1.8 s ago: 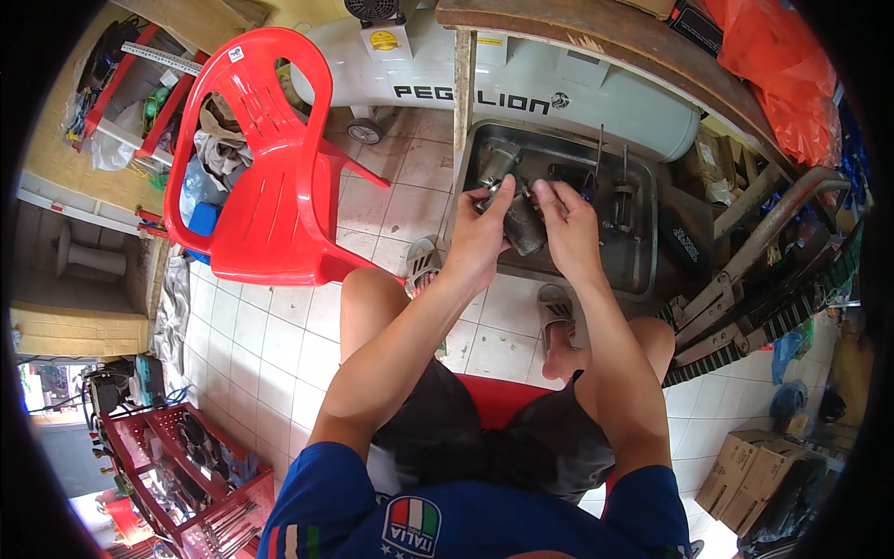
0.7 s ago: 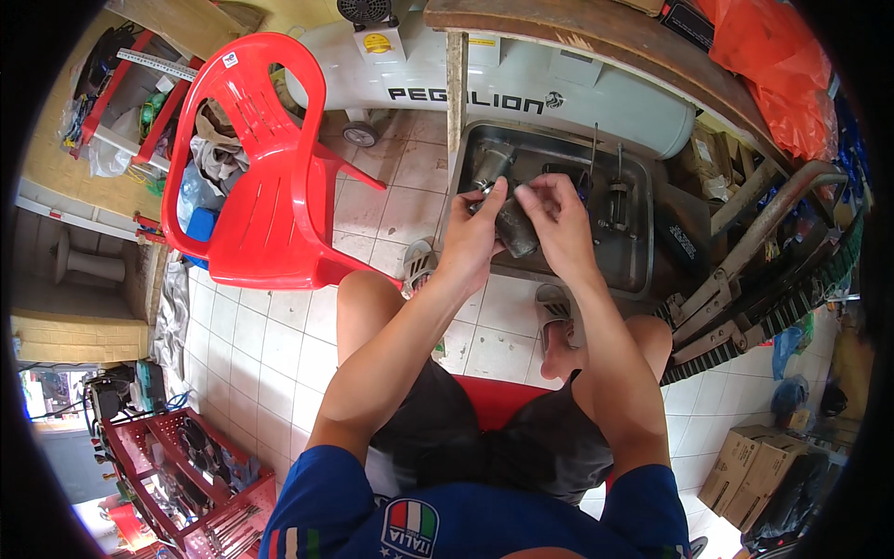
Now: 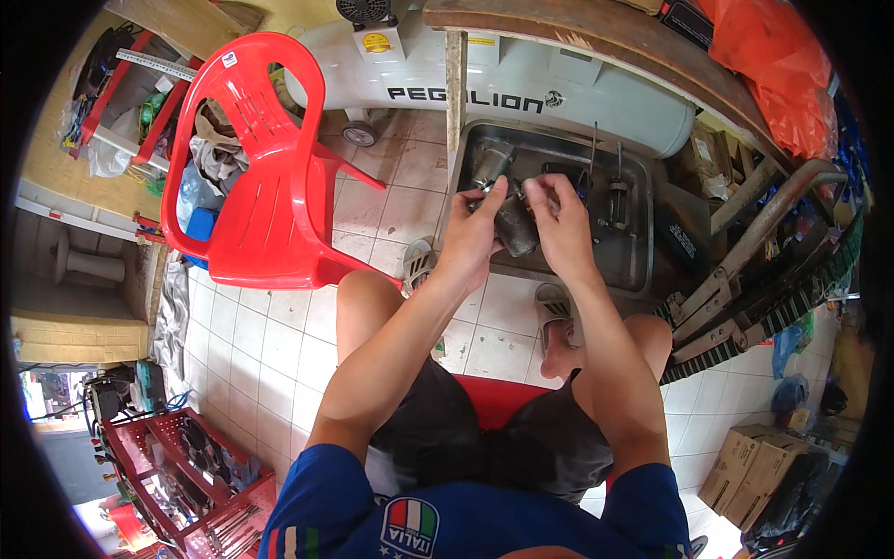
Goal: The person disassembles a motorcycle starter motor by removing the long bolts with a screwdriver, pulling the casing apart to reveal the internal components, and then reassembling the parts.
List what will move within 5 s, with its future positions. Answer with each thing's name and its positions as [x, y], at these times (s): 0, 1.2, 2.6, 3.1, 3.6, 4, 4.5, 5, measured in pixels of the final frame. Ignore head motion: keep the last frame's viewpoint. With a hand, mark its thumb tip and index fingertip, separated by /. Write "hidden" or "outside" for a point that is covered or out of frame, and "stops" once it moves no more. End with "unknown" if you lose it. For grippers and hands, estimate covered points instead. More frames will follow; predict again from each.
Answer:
grey metal starter motor: [510, 221] [508, 222] [437, 156] [428, 159] [425, 159] [420, 157] [425, 159] [403, 158]
long blue-handled screwdriver: [591, 175] [591, 175] [553, 174] [532, 190] [524, 190] [522, 190] [533, 197] [507, 191]
left hand: [501, 179]/[489, 193] [498, 178]/[488, 193] [440, 141]/[409, 133] [435, 141]/[400, 133] [431, 140]/[398, 136] [431, 139]/[392, 134] [437, 144]/[396, 140] [418, 141]/[370, 136]
right hand: [519, 192]/[530, 187] [519, 193]/[526, 191] [603, 219]/[611, 222] [580, 223]/[591, 220] [576, 224]/[589, 217] [580, 218]/[593, 197] [585, 225]/[590, 206] [581, 215]/[584, 189]

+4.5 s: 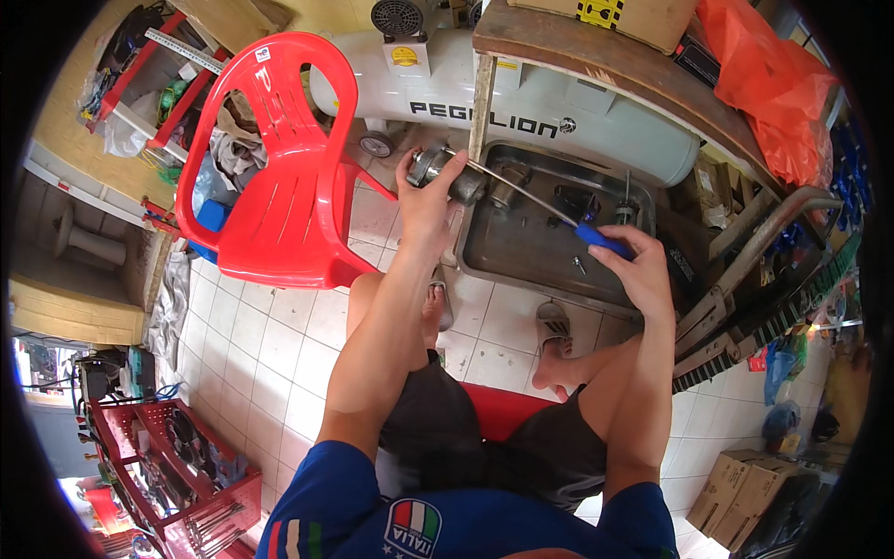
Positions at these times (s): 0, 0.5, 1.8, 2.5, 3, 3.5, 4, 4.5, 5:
grey metal starter motor: [448, 172] [429, 169] [436, 177] [434, 178] [436, 186] [446, 193] [477, 211] [491, 221] [497, 217]
long blue-handled screwdriver: [553, 211] [537, 203] [581, 210] [599, 209] stops
left hand: [463, 158]/[421, 152] [446, 154]/[398, 146] [443, 160]/[409, 151] [416, 152]/[430, 160] [398, 150]/[439, 163] [389, 160]/[456, 178] [448, 180]/[489, 194] [469, 183]/[501, 199] [476, 174]/[505, 194]
right hand: [592, 243]/[598, 226] [590, 234]/[593, 210] [619, 229]/[600, 247] [590, 237]/[603, 236] [565, 223]/[578, 218] [526, 224]/[524, 221] [521, 196]/[520, 188] [512, 204]/[512, 197] [520, 204]/[519, 196]

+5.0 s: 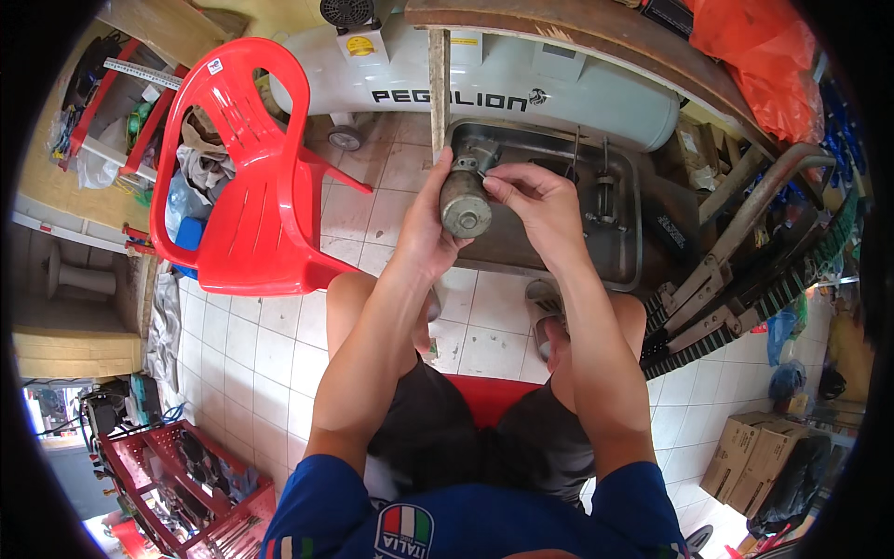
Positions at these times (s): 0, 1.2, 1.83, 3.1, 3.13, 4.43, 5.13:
grey metal starter motor: [465, 200] [493, 203] [496, 202] [499, 207] [499, 207] [486, 200] [427, 169]
small metal screw: [481, 175] [505, 179] [508, 177] [512, 185] [512, 185] hidden hidden
left hand: [437, 157]/[472, 174] [475, 170]/[477, 163] [469, 170]/[477, 165] [474, 171]/[480, 172] [474, 171]/[480, 172] [449, 164]/[476, 171] [390, 137]/[424, 142]
right hand: [487, 184]/[486, 175] [511, 186]/[513, 185] [514, 185]/[517, 184] [514, 183]/[518, 188] [513, 183]/[518, 187] [533, 203]/[567, 195] [601, 197]/[606, 179]

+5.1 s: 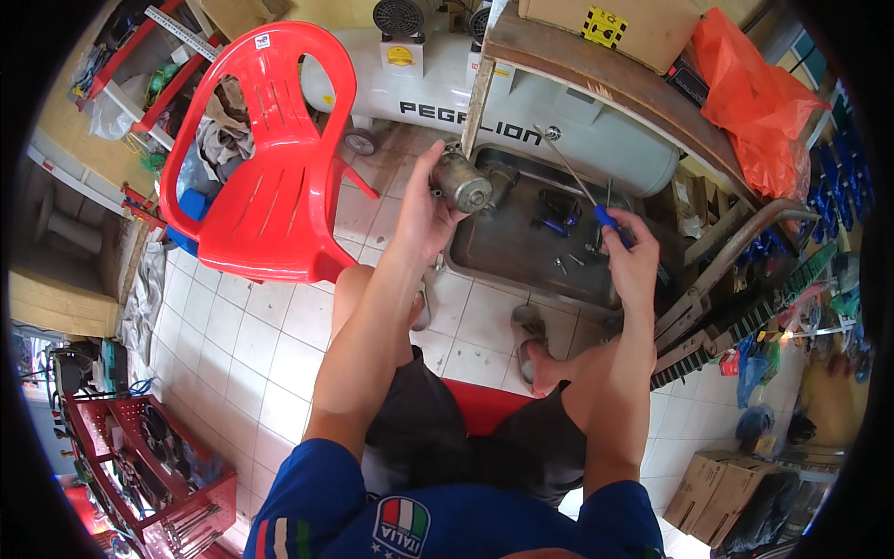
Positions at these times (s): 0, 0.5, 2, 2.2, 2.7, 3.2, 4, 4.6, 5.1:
long blue-handled screwdriver: [588, 194] [569, 251] [551, 260] [552, 257] [547, 259] [548, 259] [548, 254] [541, 243] [539, 242]
left hand: [436, 147]/[460, 157] [487, 179]/[469, 163] [476, 186]/[447, 168] [477, 184]/[452, 169] [473, 183]/[441, 164] [475, 182]/[448, 166] [476, 179]/[439, 159] stops
right hand: [603, 230]/[609, 215] [607, 306]/[614, 293] [582, 315]/[594, 301] [583, 312]/[594, 298] [581, 312]/[591, 298] [574, 310]/[585, 296] [578, 301]/[589, 288] [585, 299]/[593, 281] [591, 301]/[587, 286]

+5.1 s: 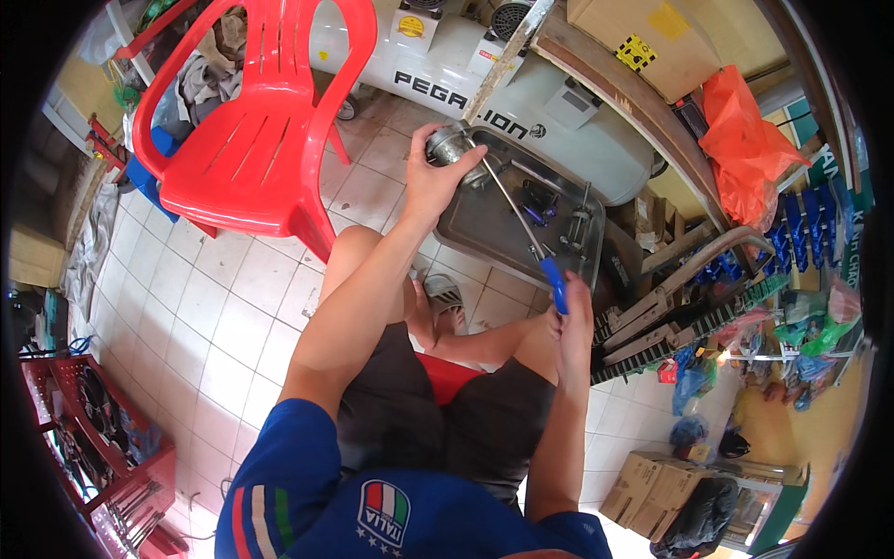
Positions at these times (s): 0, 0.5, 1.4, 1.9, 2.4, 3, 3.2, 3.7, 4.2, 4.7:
right hand: [571, 287]/[565, 274] [562, 288]/[571, 268] [598, 290]/[592, 268] [582, 286]/[586, 265] [583, 289]/[587, 274] [575, 293]/[577, 276] [585, 291]/[576, 277] [574, 290]/[566, 279] [591, 292]/[580, 274] [591, 294]/[580, 275]

